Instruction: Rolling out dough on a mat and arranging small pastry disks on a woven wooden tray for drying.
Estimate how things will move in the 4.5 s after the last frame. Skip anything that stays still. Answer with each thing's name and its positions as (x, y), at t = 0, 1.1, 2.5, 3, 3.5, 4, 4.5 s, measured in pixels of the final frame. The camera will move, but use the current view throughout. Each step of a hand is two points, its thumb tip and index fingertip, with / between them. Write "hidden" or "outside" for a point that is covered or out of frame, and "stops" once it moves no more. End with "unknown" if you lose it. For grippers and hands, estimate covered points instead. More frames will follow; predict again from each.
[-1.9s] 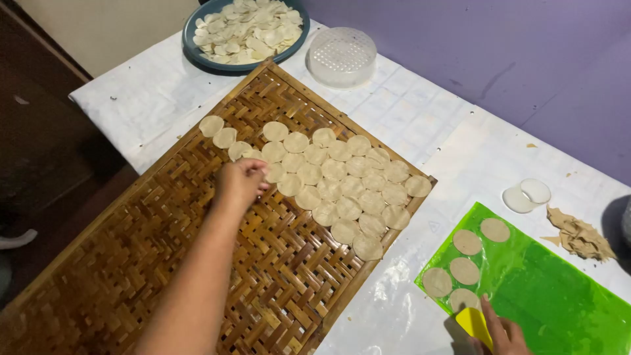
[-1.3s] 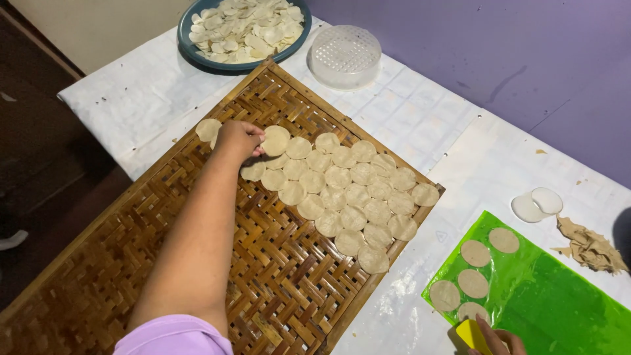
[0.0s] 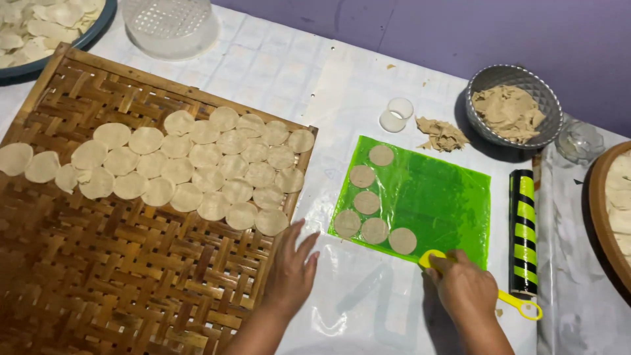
yellow plastic spatula: (480, 286) (473, 254) hidden hidden (397, 238) (428, 232) (426, 230)
round dough disk: (402, 241) (399, 247) (15, 125) (32, 117) (38, 132) stops
left hand: (316, 255)/(315, 232) (341, 269)/(345, 253) (22, 130)/(16, 124) (27, 121)/(25, 121) (18, 124)/outside (250, 203)/(243, 181) (325, 264)/(325, 242)
right hand: (430, 273)/(434, 260) (434, 263)/(404, 244) unknown

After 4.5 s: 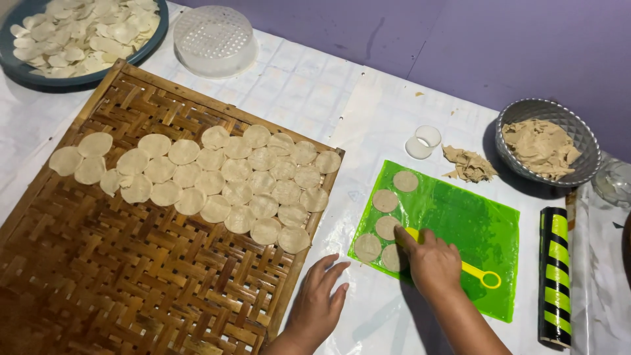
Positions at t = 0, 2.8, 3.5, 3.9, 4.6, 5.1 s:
yellow plastic spatula: (452, 259) (418, 268) (436, 230) (436, 224) (384, 263) (382, 246)
round dough disk: (385, 200) (385, 200) (385, 200) (379, 196) (283, 217) (98, 154)
left hand: (345, 286)/(346, 264) (99, 124)/(99, 115) (302, 240)/(302, 220) (324, 246)/(327, 233) (289, 214)/(289, 211) (108, 152)/(105, 147)
right hand: (405, 249)/(397, 227) (415, 274)/(424, 248) (404, 221)/(391, 207) (404, 214)/(384, 202) (356, 270)/(354, 220) (380, 254)/(381, 221)

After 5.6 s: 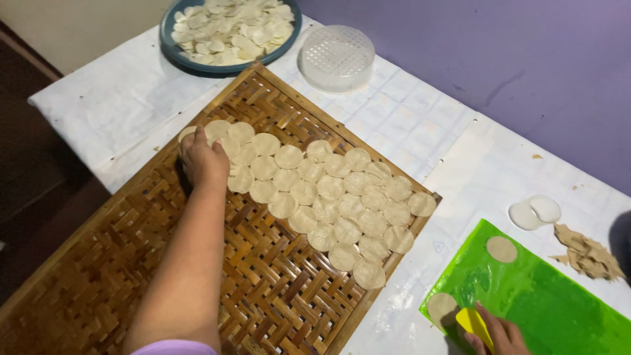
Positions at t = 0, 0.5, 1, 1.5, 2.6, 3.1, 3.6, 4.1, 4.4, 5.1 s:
yellow plastic spatula: (477, 330) (555, 314) (548, 303) (558, 297) (507, 348) (458, 328) (497, 343) outside outside outside
round dough disk: (501, 248) (501, 248) (501, 248) (496, 245) (338, 209) (331, 139) (329, 144) stops
left hand: (219, 142)/(206, 129) (365, 260)/(367, 235) (378, 285)/(381, 260) (388, 285)/(391, 264) (338, 206)/(340, 204) (330, 128)/(331, 125) (329, 135)/(322, 119) (398, 295)/(404, 281) (402, 340)/(412, 328) (401, 316)/(405, 307)
right hand: (470, 332)/(482, 306) (501, 284)/(513, 279) (511, 274)/(498, 256) (511, 264)/(500, 252) (447, 336)/(453, 273) (450, 338)/(456, 290) (479, 346)/(487, 299) outside outside outside/(468, 338)

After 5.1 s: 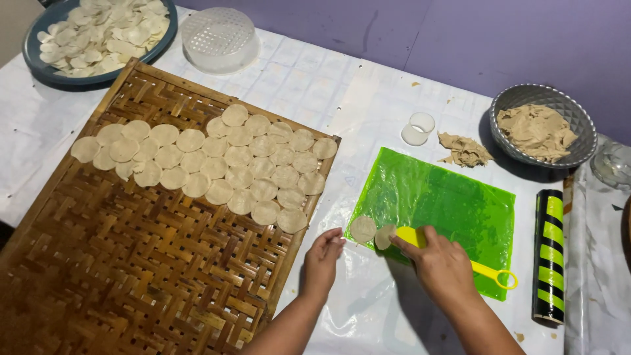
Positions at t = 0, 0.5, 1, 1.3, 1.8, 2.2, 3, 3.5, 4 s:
yellow plastic spatula: (456, 259) (446, 277) (404, 261) (403, 262) (408, 267) (438, 261) (422, 242) (423, 255) (388, 249)
round dough disk: (385, 237) (368, 255) (223, 160) (194, 113) (214, 105) stops
round dough disk: (363, 229) (363, 229) (363, 229) (363, 229) (363, 229) (363, 229) (360, 228) (356, 232) (226, 160)
left hand: (337, 241)/(341, 233) (356, 243)/(360, 244) (226, 156)/(226, 153) (194, 105)/(191, 103) (204, 96)/(204, 95) (204, 104)/(189, 89) (322, 243)/(326, 232) (346, 231)/(352, 231) (223, 160)/(225, 157)
right hand: (414, 256)/(389, 235) (397, 280)/(384, 234) (400, 271)/(409, 227) (415, 247)/(413, 227) (418, 254)/(415, 234) (392, 250)/(399, 231) (388, 240)/(366, 222) (379, 252)/(363, 220) (384, 261)/(384, 214)

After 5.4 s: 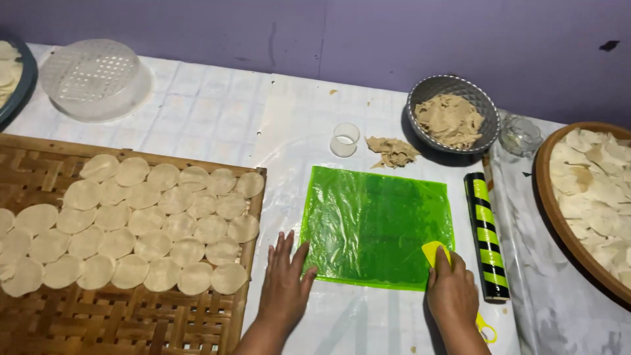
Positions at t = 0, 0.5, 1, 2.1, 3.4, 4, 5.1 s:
yellow plastic spatula: (457, 291) (508, 296) (570, 301) stops
green and black striped rolling pin: (486, 237) (486, 237) (486, 237) (481, 241) (556, 262) (490, 248) (376, 216)
lump of dough scraps: (392, 152) (392, 152) (371, 196) (377, 221) (381, 221) (366, 233) (366, 233)
left hand: (312, 267)/(301, 241) (330, 275)/(307, 246) (331, 271)/(313, 244) (388, 230)/(390, 206) (393, 229)/(407, 207) (384, 207)/(373, 177) (348, 181)/(340, 157)
right hand: (427, 270)/(438, 247) (376, 176)/(411, 138) (379, 200)/(377, 188) (468, 262)/(501, 242) (547, 307)/(580, 295) (493, 281)/(516, 263) (392, 183)/(404, 163)

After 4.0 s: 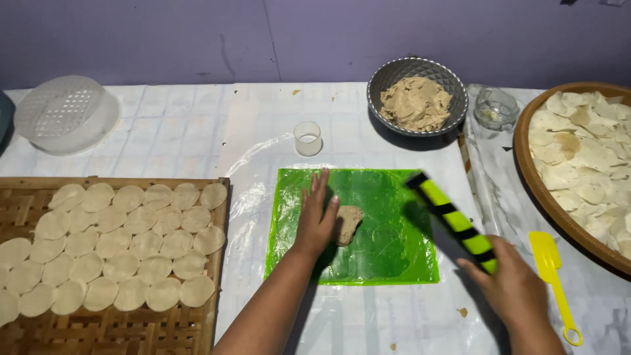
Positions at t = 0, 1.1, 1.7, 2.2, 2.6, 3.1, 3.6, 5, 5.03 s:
green and black striped rolling pin: (460, 229) (344, 208) (340, 237) (339, 214) (347, 235) (376, 210) (343, 236) (337, 210) (337, 209)
lump of dough scraps: (345, 224) (345, 224) (345, 224) (345, 224) (345, 224) (338, 221) (327, 219) stops
left hand: (339, 199)/(328, 170) (309, 176)/(301, 153) (309, 233)/(298, 206) (306, 191)/(295, 168) (322, 262)/(312, 232) (326, 223)/(322, 201) (305, 220)/(302, 200) (298, 186)/(288, 158) (298, 183)/(287, 155)
right hand: (462, 263)/(485, 242) (354, 173)/(367, 151) (354, 234)/(374, 201) (348, 185)/(360, 159) (361, 249)/(362, 216) (391, 242)/(403, 211) (350, 233)/(357, 204) (345, 181)/(356, 157) (344, 178)/(356, 154)

